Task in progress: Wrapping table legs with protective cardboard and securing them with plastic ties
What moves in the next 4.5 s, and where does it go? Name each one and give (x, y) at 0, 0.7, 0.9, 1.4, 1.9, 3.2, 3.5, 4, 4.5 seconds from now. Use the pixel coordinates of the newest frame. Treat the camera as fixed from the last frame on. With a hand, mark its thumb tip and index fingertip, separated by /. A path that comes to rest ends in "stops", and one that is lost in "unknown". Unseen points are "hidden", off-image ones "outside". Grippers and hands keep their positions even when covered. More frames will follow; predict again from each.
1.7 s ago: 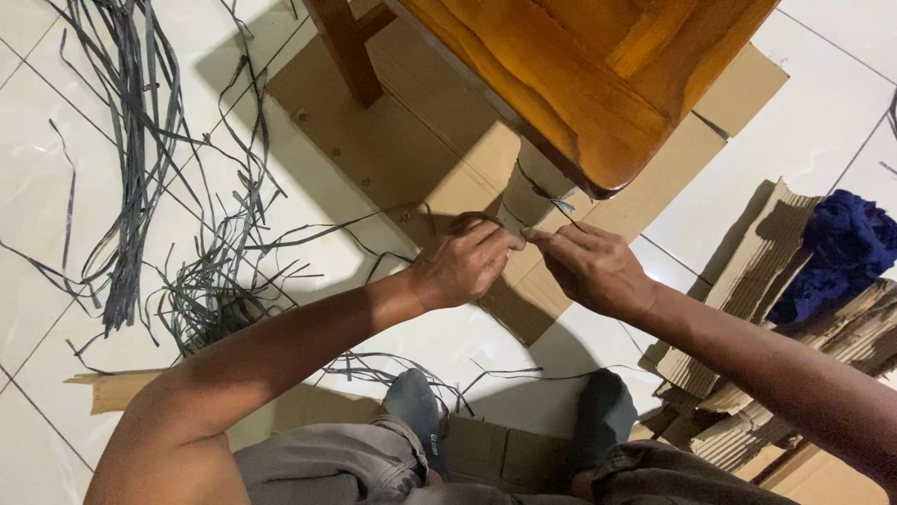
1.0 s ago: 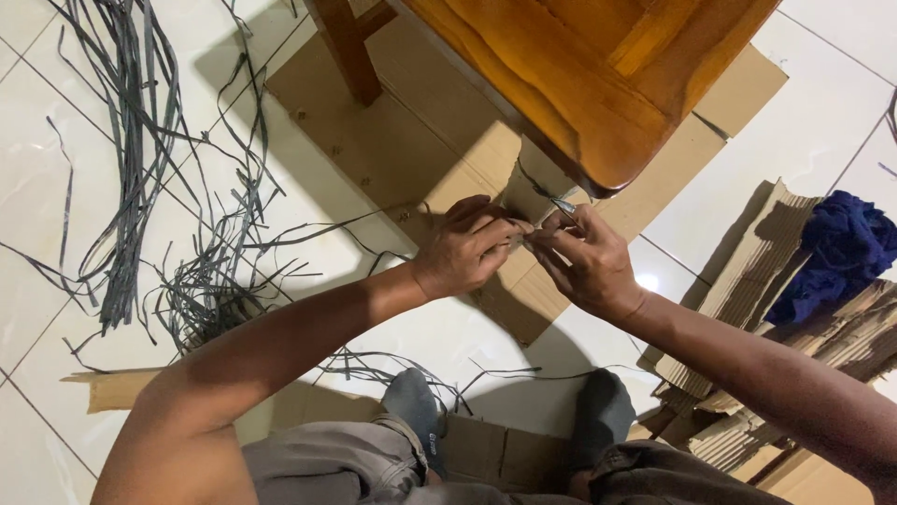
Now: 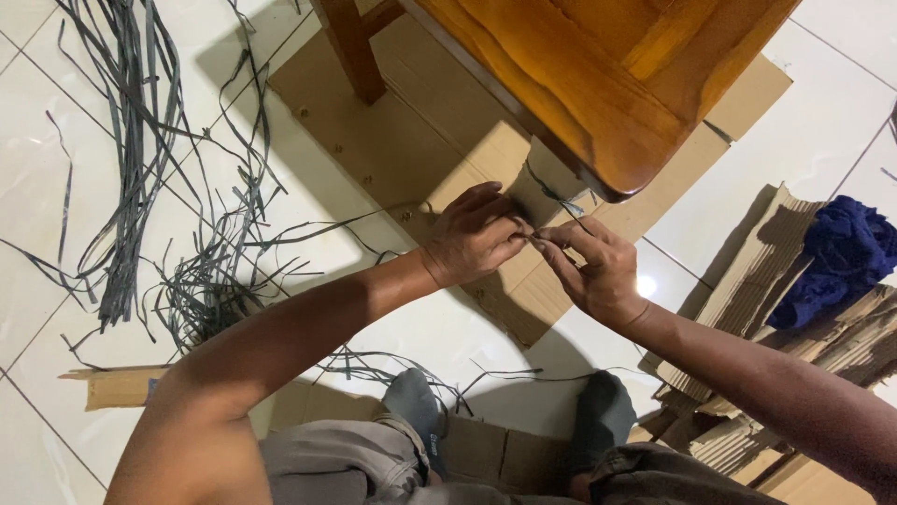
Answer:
left hand: (527, 228)/(520, 234) (525, 229)/(523, 232) (526, 231)/(524, 232) (525, 228)/(525, 232) (514, 242)/(518, 236) (524, 235)/(514, 239) (521, 238)/(521, 236) (525, 233)/(519, 228) (523, 227)/(517, 225)
right hand: (541, 241)/(543, 239) (545, 237)/(550, 238) (546, 238)/(548, 238) (541, 238)/(545, 238) (535, 244)/(536, 243) (538, 248)/(538, 250) (541, 246)/(543, 249) (555, 250)/(556, 250) (555, 259)/(556, 260)

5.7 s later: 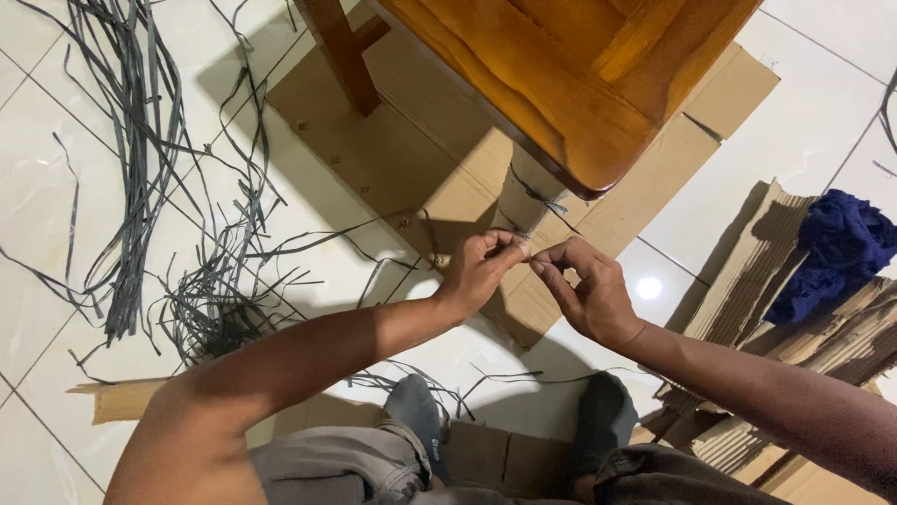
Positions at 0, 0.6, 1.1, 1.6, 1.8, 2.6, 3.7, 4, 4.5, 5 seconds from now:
dark plastic tie: hidden hidden hidden hidden hidden hidden (285, 267) (286, 241) (363, 244) (421, 231)
left hand: (531, 249)/(529, 254) (532, 246)/(521, 256) (523, 238)/(511, 253) (491, 243)/(480, 240) (450, 241)/(447, 233) (302, 289)/(305, 284) (293, 284)/(301, 278) (295, 250)/(290, 238) (347, 226)/(352, 217) (416, 224)/(414, 217)
right hand: (539, 263)/(539, 267) (532, 269)/(536, 276) (521, 301)/(524, 301) (539, 333)/(543, 333) (535, 332)/(541, 330) (488, 347)/(495, 338) (428, 331)/(419, 313) (421, 318)/(424, 304) (381, 269)/(381, 257) (416, 248)/(427, 269)

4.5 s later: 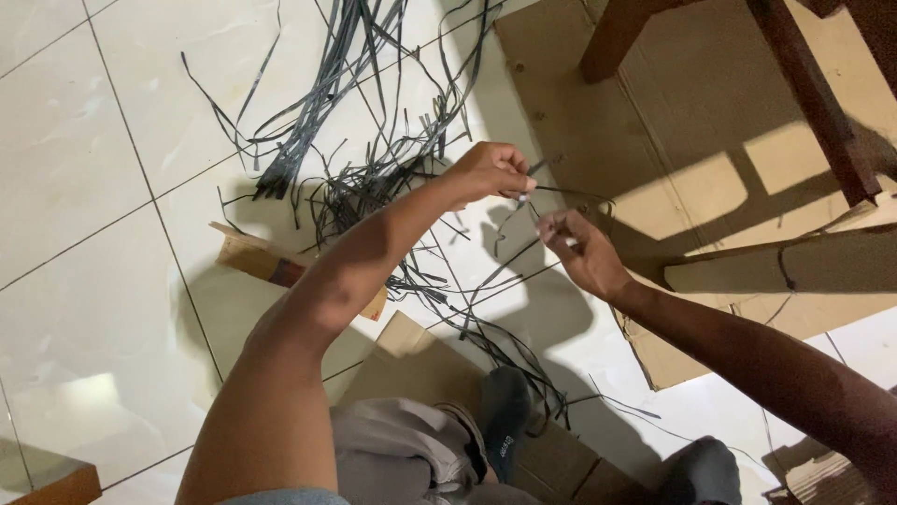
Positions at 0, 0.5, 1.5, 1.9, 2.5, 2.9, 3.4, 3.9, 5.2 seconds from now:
dark plastic tie: (530, 205) (600, 217) (733, 367) (785, 416) (736, 346) (733, 327) (632, 291) (631, 304) (640, 286)
left hand: (526, 182)/(527, 175) (594, 209)/(590, 200) (725, 355)/(716, 360) (792, 400)/(784, 397) (720, 356)/(707, 354) (699, 339)/(689, 339) (614, 263)/(623, 260) (640, 229)/(625, 264) (603, 273)/(597, 275)
right hand: (539, 237)/(539, 225) (598, 233)/(590, 257) (775, 379)/(754, 403) (759, 457)/(749, 461) (745, 386)/(730, 384) (740, 321)/(733, 339) (729, 296)/(726, 299) (684, 280)/(683, 282) (668, 315)/(665, 313)

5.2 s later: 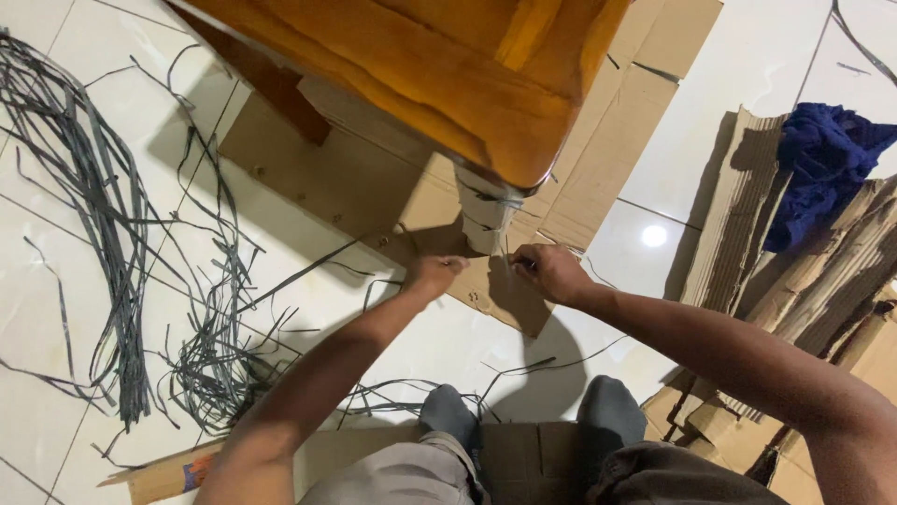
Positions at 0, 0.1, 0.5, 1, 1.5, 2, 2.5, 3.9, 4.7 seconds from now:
left hand: (458, 267)/(459, 270) (474, 266)/(472, 265) (488, 267)/(481, 263) (483, 267)/(479, 261) (493, 271)/(492, 275) (493, 274)/(492, 270) (499, 286)/(497, 276) (483, 267)/(484, 265) (485, 265)/(482, 266)
right hand: (518, 269)/(517, 268) (510, 275)/(510, 274) (497, 288)/(495, 286) (504, 288)/(498, 279) (514, 290)/(509, 287) (508, 295)/(512, 294) (497, 264)/(501, 271) (508, 274)/(511, 272) (505, 270)/(507, 267)

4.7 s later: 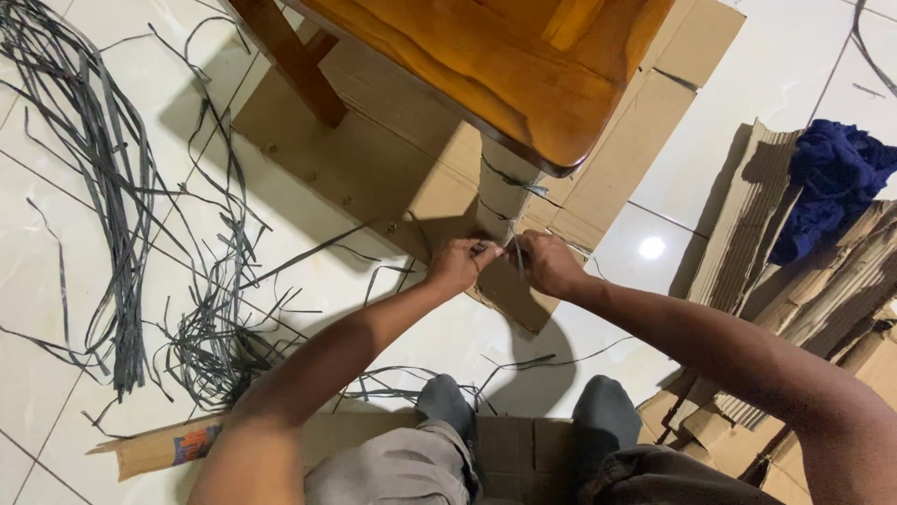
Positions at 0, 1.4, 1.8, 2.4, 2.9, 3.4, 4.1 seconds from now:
left hand: (498, 253)/(493, 254) (490, 263)/(500, 252) (498, 261)/(500, 252) (493, 256)/(498, 248) (503, 272)/(492, 259) (493, 269)/(492, 267) (470, 256)/(462, 262)

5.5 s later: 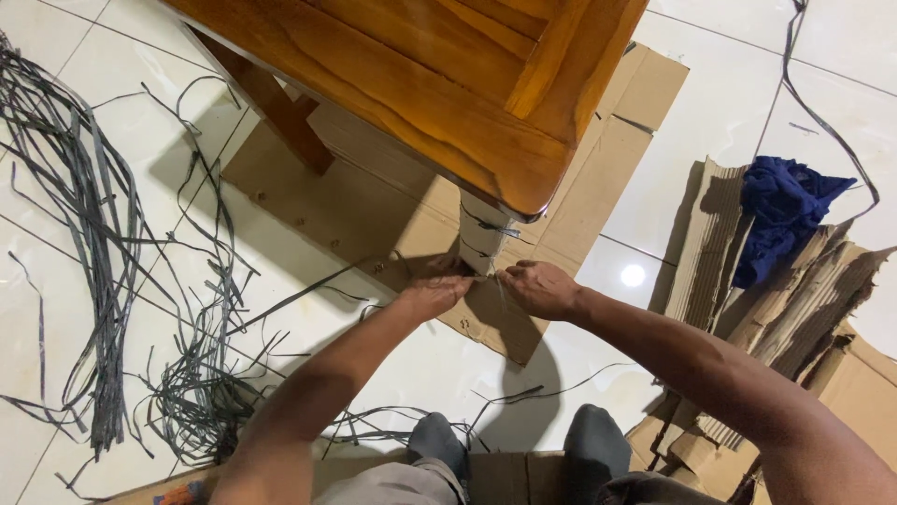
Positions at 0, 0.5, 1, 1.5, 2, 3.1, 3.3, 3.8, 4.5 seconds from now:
left hand: (456, 289)/(460, 288) (453, 293)/(466, 283) (460, 297)/(469, 294) (485, 292)/(486, 287) (484, 293)/(485, 290) (475, 298)/(478, 291) (474, 294)/(477, 291) (476, 282)/(475, 285) (482, 282)/(484, 287)
right hand: (510, 286)/(511, 286) (511, 278)/(513, 280) (506, 283)/(499, 272) (487, 297)/(491, 307) (492, 305)/(494, 315) (488, 283)/(490, 281) (491, 287)/(494, 283) (495, 283)/(492, 280) (498, 283)/(499, 277)

